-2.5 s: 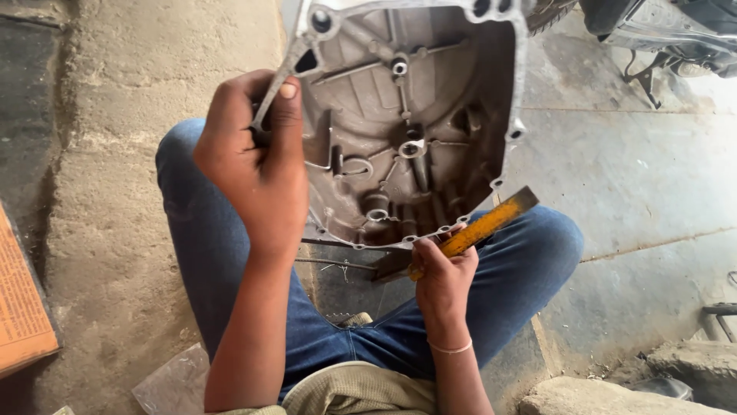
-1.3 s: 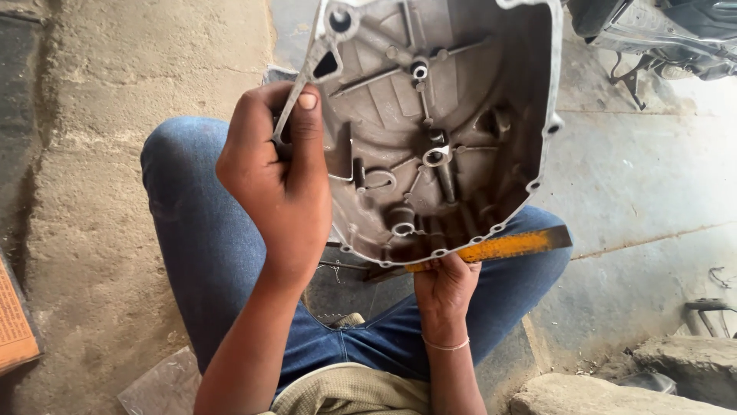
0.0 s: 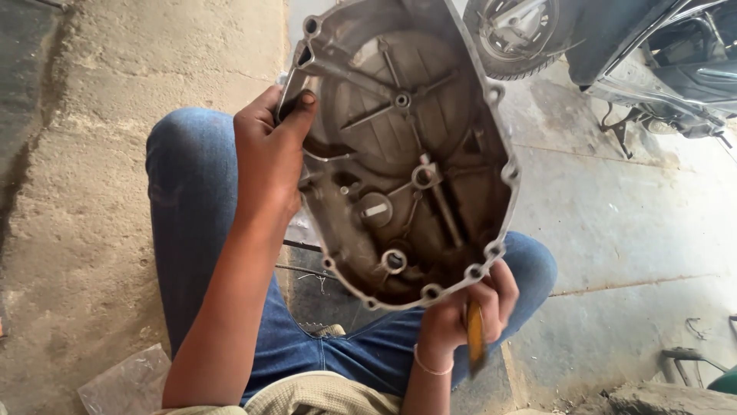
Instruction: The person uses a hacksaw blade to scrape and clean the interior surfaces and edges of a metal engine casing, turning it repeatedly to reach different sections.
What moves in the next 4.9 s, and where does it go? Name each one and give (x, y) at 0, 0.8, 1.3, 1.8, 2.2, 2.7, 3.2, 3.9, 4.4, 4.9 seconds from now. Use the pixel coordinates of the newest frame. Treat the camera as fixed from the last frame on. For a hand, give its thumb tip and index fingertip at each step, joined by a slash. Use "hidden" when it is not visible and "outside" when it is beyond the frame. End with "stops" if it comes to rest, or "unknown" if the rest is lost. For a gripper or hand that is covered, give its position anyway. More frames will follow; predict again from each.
silver metal engine casing: (401, 152) (382, 143) (412, 156) (422, 151) (422, 159) (412, 152) (392, 149) (362, 170) (379, 172) (413, 182)
yellow hacksaw blade: (474, 332) (458, 308) (508, 268) (404, 296) (461, 265) (465, 267) (460, 269) (432, 255) (440, 269) (487, 282)
left hand: (313, 97)/(319, 105) (288, 83)/(294, 102) (311, 91)/(314, 114) (325, 99)/(319, 118) (336, 106)/(327, 127) (322, 102)/(313, 127) (307, 97)/(302, 124) (307, 111)/(292, 125) (336, 113)/(327, 120) (390, 147)/(376, 133)
right hand: (467, 270)/(462, 279) (450, 260)/(466, 241) (465, 257)/(464, 253) (434, 259)/(434, 273) (434, 255)/(428, 268) (465, 258)/(436, 271) (445, 260)/(428, 265) (407, 262)/(400, 254) (419, 275)/(417, 258) (478, 271)/(469, 250)

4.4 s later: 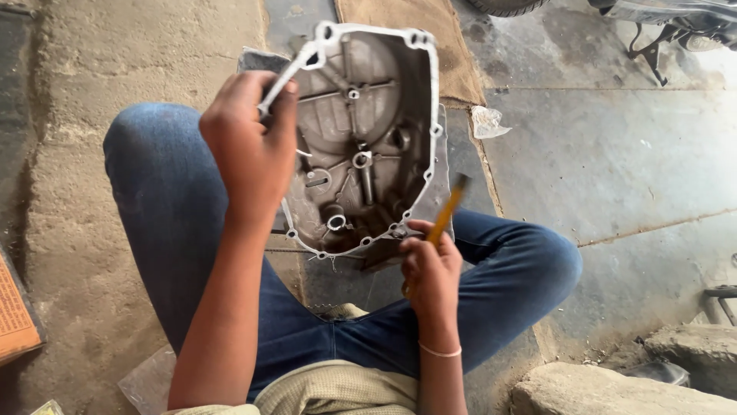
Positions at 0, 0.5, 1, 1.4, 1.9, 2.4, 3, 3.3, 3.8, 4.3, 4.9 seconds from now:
silver metal engine casing: (357, 138) (392, 144) (438, 149) (457, 145) (440, 141) (433, 145) (434, 150) (418, 156) (397, 129) (411, 130) (408, 115)
yellow hacksaw blade: (438, 231) (486, 238) (481, 224) (481, 223) (473, 221) (471, 223) (470, 229) (463, 235) (460, 213) (456, 205) (410, 209)
left hand: (293, 80)/(286, 89) (353, 110)/(336, 96) (405, 139)/(387, 122) (418, 161)/(406, 135) (386, 154)/(377, 118) (376, 152)/(370, 119) (373, 156)/(369, 125) (353, 145)/(345, 124) (307, 126)/(298, 111) (340, 139)/(323, 126) (340, 141)/(340, 119)
right hand: (416, 239)/(414, 222) (475, 228)/(465, 208) (472, 218)/(462, 198) (473, 217)/(460, 194) (464, 216)/(449, 195) (463, 219)/(445, 207) (461, 223)/(443, 217) (459, 231)/(440, 214) (459, 210)/(440, 200) (457, 198)/(443, 185) (403, 231)/(417, 194)

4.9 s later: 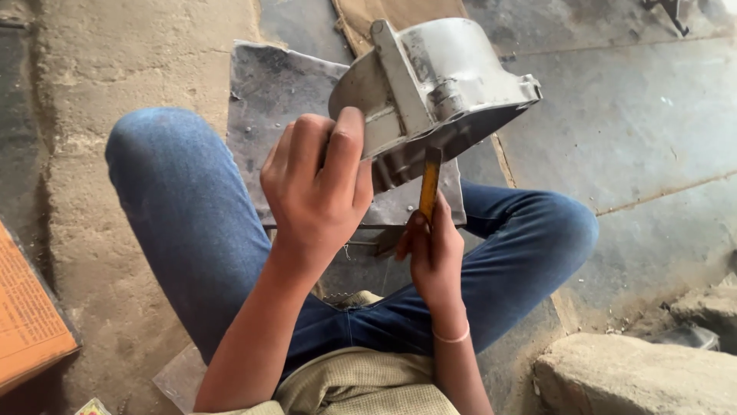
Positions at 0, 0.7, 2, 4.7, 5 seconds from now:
silver metal engine casing: (428, 104) (435, 98) (426, 96) (458, 135) (459, 96)
yellow hacksaw blade: (428, 196) (426, 169) (414, 172) (430, 175) (452, 168)
left hand: (355, 136)/(355, 113) (361, 131)/(367, 120) (363, 136)/(355, 118) (461, 106)/(471, 45) (467, 96)/(471, 15)
right hand: (422, 219)/(434, 179) (427, 196)/(443, 147) (418, 206)/(428, 154) (442, 221)/(443, 190) (467, 208)/(470, 162)

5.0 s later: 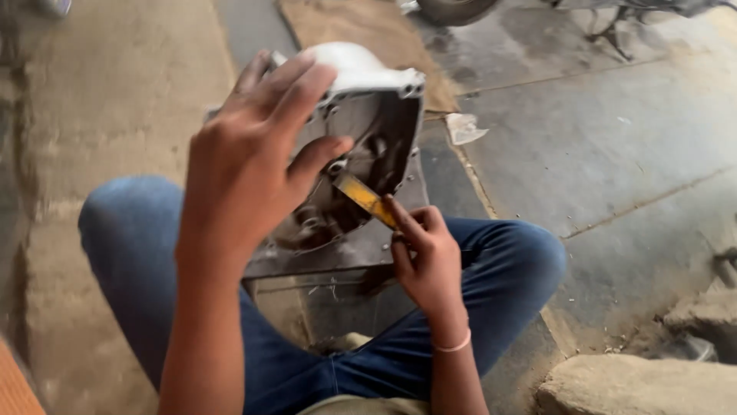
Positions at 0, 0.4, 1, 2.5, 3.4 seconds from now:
silver metal engine casing: (340, 144) (284, 155) (269, 132) (281, 150) (296, 159)
yellow hacksaw blade: (374, 204) (334, 210) hidden (279, 266) (355, 226)
left hand: (349, 143)/(325, 75) (313, 149)/(281, 73) (354, 193)/(295, 83) (378, 176)/(326, 88) (346, 188)/(325, 124)
right hand: (399, 238)/(388, 195) (365, 247)/(345, 212) (358, 251)/(359, 254) (365, 275)/(366, 279) (370, 249)/(354, 205)

